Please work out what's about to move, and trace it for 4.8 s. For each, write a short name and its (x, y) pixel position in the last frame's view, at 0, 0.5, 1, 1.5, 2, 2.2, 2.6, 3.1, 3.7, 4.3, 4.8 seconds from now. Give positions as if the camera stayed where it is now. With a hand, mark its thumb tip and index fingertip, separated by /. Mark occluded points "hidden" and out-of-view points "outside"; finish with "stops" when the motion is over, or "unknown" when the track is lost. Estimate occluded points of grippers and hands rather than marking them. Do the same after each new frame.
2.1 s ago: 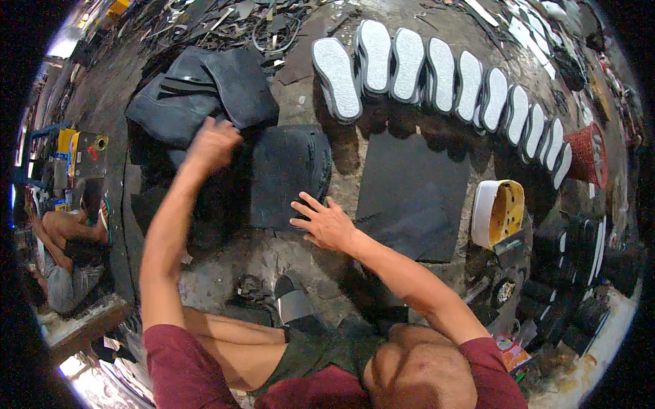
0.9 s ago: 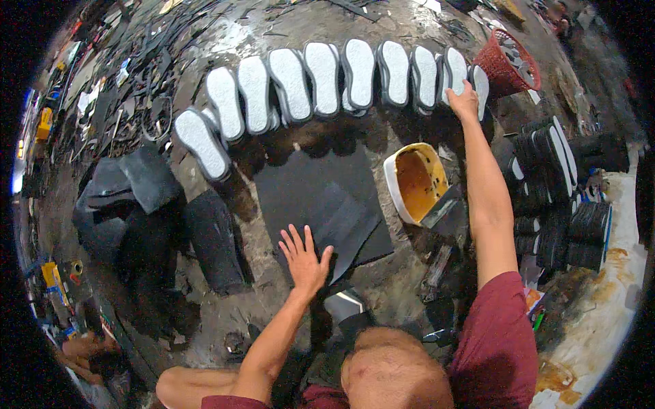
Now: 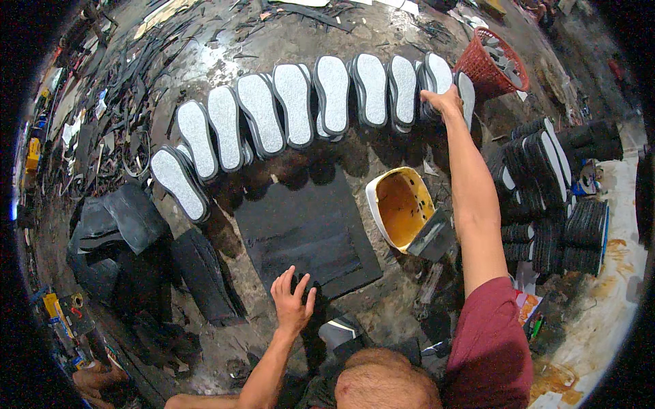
black rubber sheet: (304, 255) (304, 255) (304, 255) (304, 255) (304, 255) (304, 255) (318, 261) (307, 280) stops
black and white sandal sole: hidden hidden (396, 72) (246, 282) (314, 312) (363, 306) (403, 229) (344, 244) (308, 248) (307, 250) (315, 246)
black and white sandal sole: (438, 76) (440, 78) (412, 57) (291, 260) (378, 304) stops
left hand: (313, 290)/(307, 276) (312, 287)/(306, 271) (306, 278)/(290, 260) (250, 315)/(232, 303) (296, 336)/(304, 306) (312, 304)/(324, 288) (295, 276)/(288, 266) (286, 275)/(253, 264) (269, 263)/(255, 258) (268, 264)/(256, 262) (301, 262)/(292, 239)
right hand: (421, 98)/(453, 88) (430, 86)/(456, 81) (394, 115)/(429, 75) (330, 301)/(321, 254) (403, 314)/(398, 279) (399, 302)/(413, 258) (446, 238)/(474, 211) (390, 243)/(408, 212) (351, 236)/(358, 220) (348, 239)/(358, 223) (345, 238)/(357, 221)

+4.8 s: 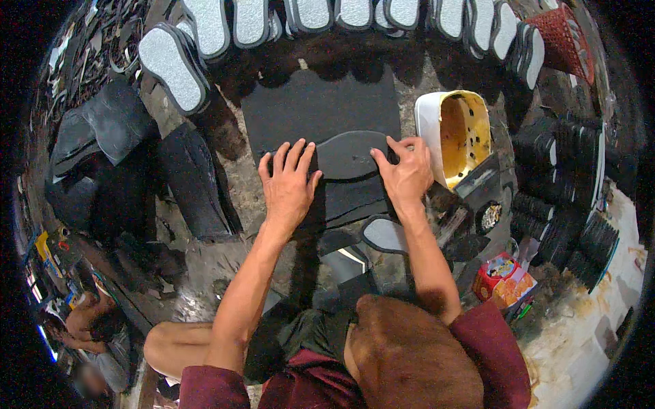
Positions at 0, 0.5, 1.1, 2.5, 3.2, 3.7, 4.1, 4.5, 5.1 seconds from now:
black rubber sheet: (343, 199) (346, 168) (308, 170) (331, 237) (331, 237) (331, 237) (331, 237) (314, 312) (349, 324)
black and white sandal sole: (340, 156) hidden hidden (342, 251) (342, 251) (342, 251) (342, 251) hidden hidden
black and white sandal sole: (389, 236) (389, 236) (389, 236) (413, 230) (320, 157) (322, 155) (324, 166) hidden hidden
left hand: (318, 173)/(313, 144) (307, 236)/(268, 214) (280, 234)/(267, 214) (333, 205)/(326, 183) (274, 178)/(259, 164) (277, 175)/(260, 162) (253, 171)/(255, 163) (190, 191)/(236, 203) (314, 274)/(290, 231)
right hand: (376, 153)/(393, 137) (403, 164)/(416, 137) (337, 231)/(342, 173) (447, 251)/(457, 229) (380, 155)/(384, 142) (376, 155)/(383, 143) (378, 179)/(382, 164) (316, 236)/(311, 189) (359, 249)/(379, 249)

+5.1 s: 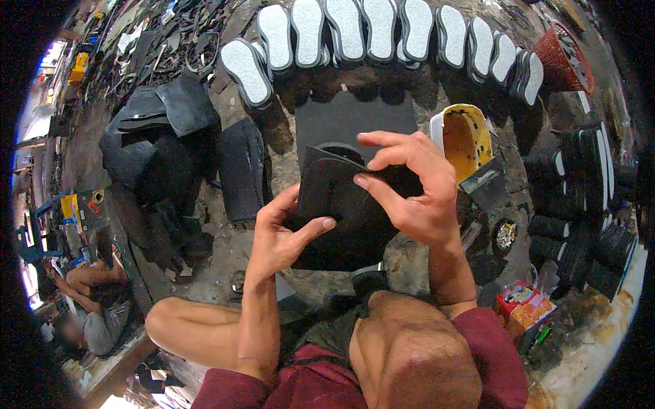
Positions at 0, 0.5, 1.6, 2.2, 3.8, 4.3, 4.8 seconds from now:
black rubber sheet: (350, 213) (332, 226) (138, 147) stops
black rubber sheet: (243, 172) (243, 172) (241, 162) (239, 159) (329, 140) (363, 154) (351, 161)
left hand: (331, 223)/(318, 183) (323, 191)/(318, 179) (225, 199)/(218, 197) (220, 192)/(220, 191) (272, 172)/(266, 166) (346, 196)/(340, 174) (322, 198)/(317, 184)
right hand: (366, 178)/(378, 165) (344, 181)/(348, 162) (250, 209)/(240, 199) (223, 199)/(229, 195) (382, 56)/(378, 54) (511, 72)/(530, 69) (519, 86)/(533, 94)

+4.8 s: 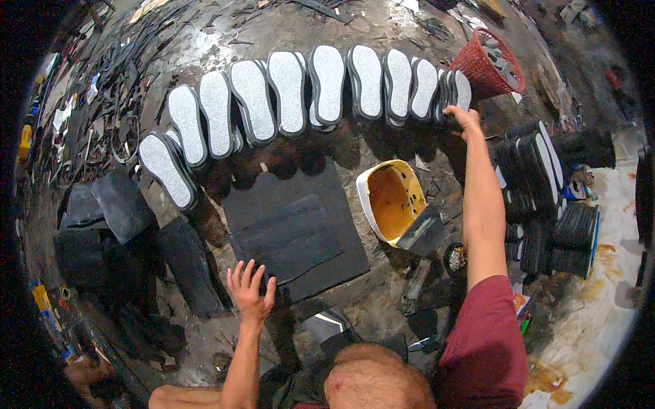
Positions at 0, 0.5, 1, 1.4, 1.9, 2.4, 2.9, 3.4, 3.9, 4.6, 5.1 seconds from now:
black and white sandal sole: (463, 92) (467, 99) (466, 98) (463, 99) (460, 98) (460, 100) (464, 100) (471, 101) (474, 82) (264, 277) (350, 301)
black and white sandal sole: hidden hidden hidden hidden hidden hidden hidden (462, 109) (466, 87) (259, 280) (211, 285)
left hand: (270, 279)/(262, 268) (291, 278)/(281, 264) (291, 284)/(282, 269) (286, 286)/(279, 271) (286, 286)/(279, 270) (287, 286)/(279, 269) (287, 286)/(279, 269) (287, 286)/(278, 269) (282, 283)/(272, 266) (275, 306)/(263, 285) (206, 299)/(222, 283)
right hand: (445, 110)/(460, 110) (460, 116)/(463, 116) (458, 124)/(476, 114) (452, 128)/(462, 127) (453, 127)/(473, 124) (453, 129)/(464, 130) (455, 115)/(459, 120) (466, 115)/(468, 117) (475, 97)/(458, 103) (298, 319)/(292, 278) (373, 303)/(384, 271)

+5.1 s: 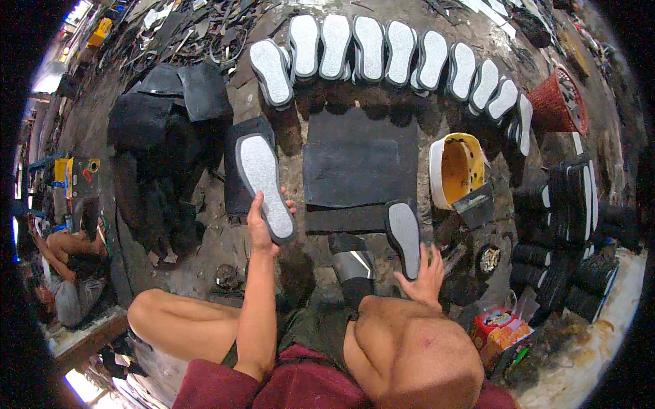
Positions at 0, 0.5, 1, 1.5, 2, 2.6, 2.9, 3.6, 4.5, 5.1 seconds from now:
black rubber sheet: (352, 174) (342, 167) (353, 179) (353, 179) (369, 191) (354, 207) (354, 207) (354, 207) (350, 143) (366, 165)
black and white sandal sole: (403, 238) (403, 238) (403, 238) (391, 216) (453, 224) (358, 172) (354, 170) (354, 169) hidden hidden
black and white sandal sole: (264, 186) (258, 195) (262, 188) (251, 191) stops
left hand: (256, 191)/(276, 187) (249, 198)/(267, 189) (257, 198)/(269, 190) (322, 195)/(297, 180) (346, 206)/(346, 192) (318, 178)/(307, 174) (317, 174)/(304, 165) (317, 174)/(305, 164) (343, 199)/(331, 182) (338, 247)/(333, 232)
right hand: (404, 265)/(427, 235) (356, 148)/(351, 132) (340, 224)/(348, 213) (383, 225)/(411, 191) (459, 239)/(482, 199) (397, 185)/(410, 171) (393, 188)/(405, 176) (392, 187)/(405, 177) (373, 169)/(386, 139) (421, 129)/(414, 121)

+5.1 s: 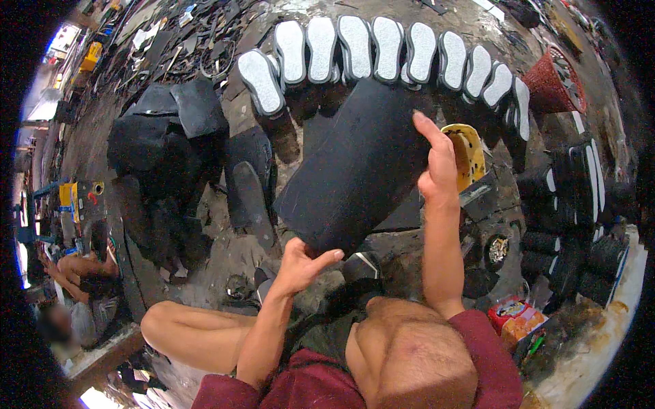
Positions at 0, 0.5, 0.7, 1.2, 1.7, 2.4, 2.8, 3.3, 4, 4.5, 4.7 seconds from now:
black rubber sheet: (358, 169) (331, 170) (337, 161) (337, 161) (337, 161) (337, 161) (337, 161) (337, 161) (324, 223) (334, 213) (334, 217)
black and white sandal sole: hidden (320, 157) (352, 200) (352, 200) (352, 200) (352, 200) (352, 200) (352, 200) hidden hidden hidden
black and white sandal sole: (252, 203) (252, 203) (252, 203) (369, 183) (365, 183) (352, 177) (352, 176) (351, 176) hidden hidden hidden
left hand: (341, 252)/(334, 237) (340, 231)/(332, 216) (273, 206)/(238, 194) (342, 227)/(321, 182) (324, 193)/(301, 171) (310, 179)/(301, 168) (310, 177)/(303, 167) (305, 173)/(299, 165) (269, 165)/(293, 145) (327, 230)/(320, 191) (323, 208)/(319, 183)
right hand: (413, 125)/(407, 117) (370, 201)/(380, 167) (404, 175)/(415, 158) (391, 161)/(398, 144) (405, 160)/(413, 147) (391, 165)/(397, 151) (390, 166)/(396, 154) (389, 166)/(397, 161) (334, 183)/(340, 156) (352, 183)/(363, 165) (345, 180)/(352, 161)

